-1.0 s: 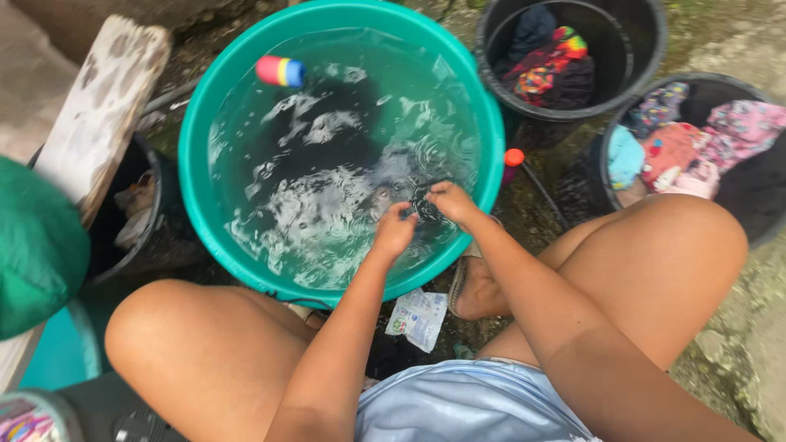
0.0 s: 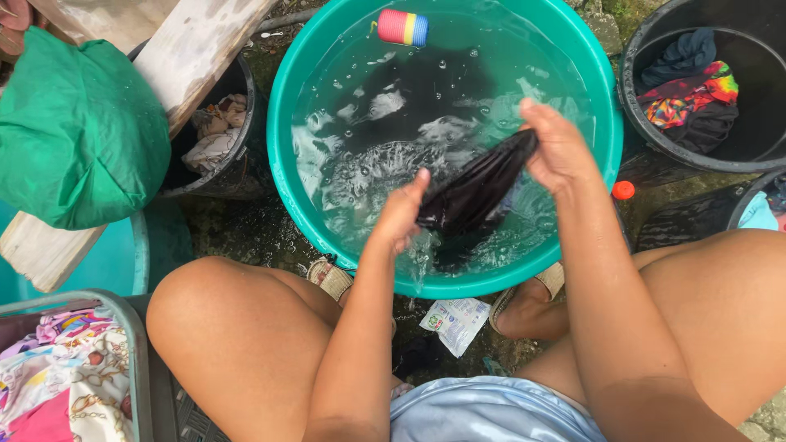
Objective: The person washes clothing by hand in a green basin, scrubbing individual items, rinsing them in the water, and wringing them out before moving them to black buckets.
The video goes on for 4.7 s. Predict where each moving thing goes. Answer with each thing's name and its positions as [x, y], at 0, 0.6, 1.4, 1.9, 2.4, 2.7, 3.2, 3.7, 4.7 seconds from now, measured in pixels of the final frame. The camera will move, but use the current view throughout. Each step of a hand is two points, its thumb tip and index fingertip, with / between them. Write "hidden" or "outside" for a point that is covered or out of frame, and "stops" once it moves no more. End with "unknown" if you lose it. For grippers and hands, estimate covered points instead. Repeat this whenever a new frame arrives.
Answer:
black garment: [476, 190] [383, 151] [333, 126] stops
royal blue garment: hidden [471, 251] [458, 224] [459, 207] [434, 220] [408, 206] [443, 217] [433, 195] [441, 185]
small pale pink garment: hidden [440, 226] [442, 172] [457, 174] [436, 188] [462, 179] [482, 204] [492, 217] [532, 214]
left hand: [420, 177]/[423, 188] [416, 254]/[416, 223] [409, 240]/[395, 215] [421, 191]/[414, 191] [424, 203]/[419, 176] [375, 204]/[366, 196] [452, 198]/[444, 198] [390, 166]/[401, 164] [385, 193]/[365, 192]
right hand: [524, 100]/[525, 106] [441, 240]/[442, 236] [478, 195]/[485, 192] [493, 160]/[490, 168] [442, 178]/[434, 188] [489, 144]/[472, 153] [449, 196]/[444, 192] [508, 190]/[514, 192] [501, 121]/[473, 148]

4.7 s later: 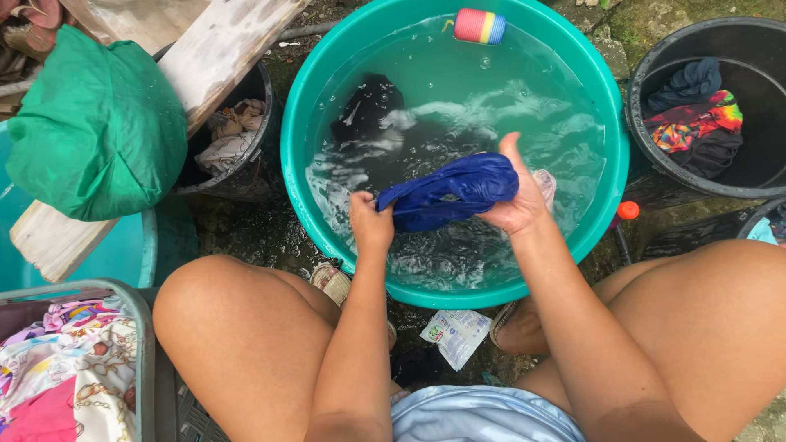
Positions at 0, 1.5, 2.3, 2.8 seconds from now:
royal blue garment: [447, 193] [435, 194] [430, 199] [442, 168]
left hand: [391, 199]/[372, 197] [445, 203]/[438, 189] [418, 185]/[437, 175] [366, 163]/[368, 204]
right hand: [508, 133]/[480, 158] [438, 165]/[440, 166] [421, 222]/[415, 218] [546, 130]/[535, 132]

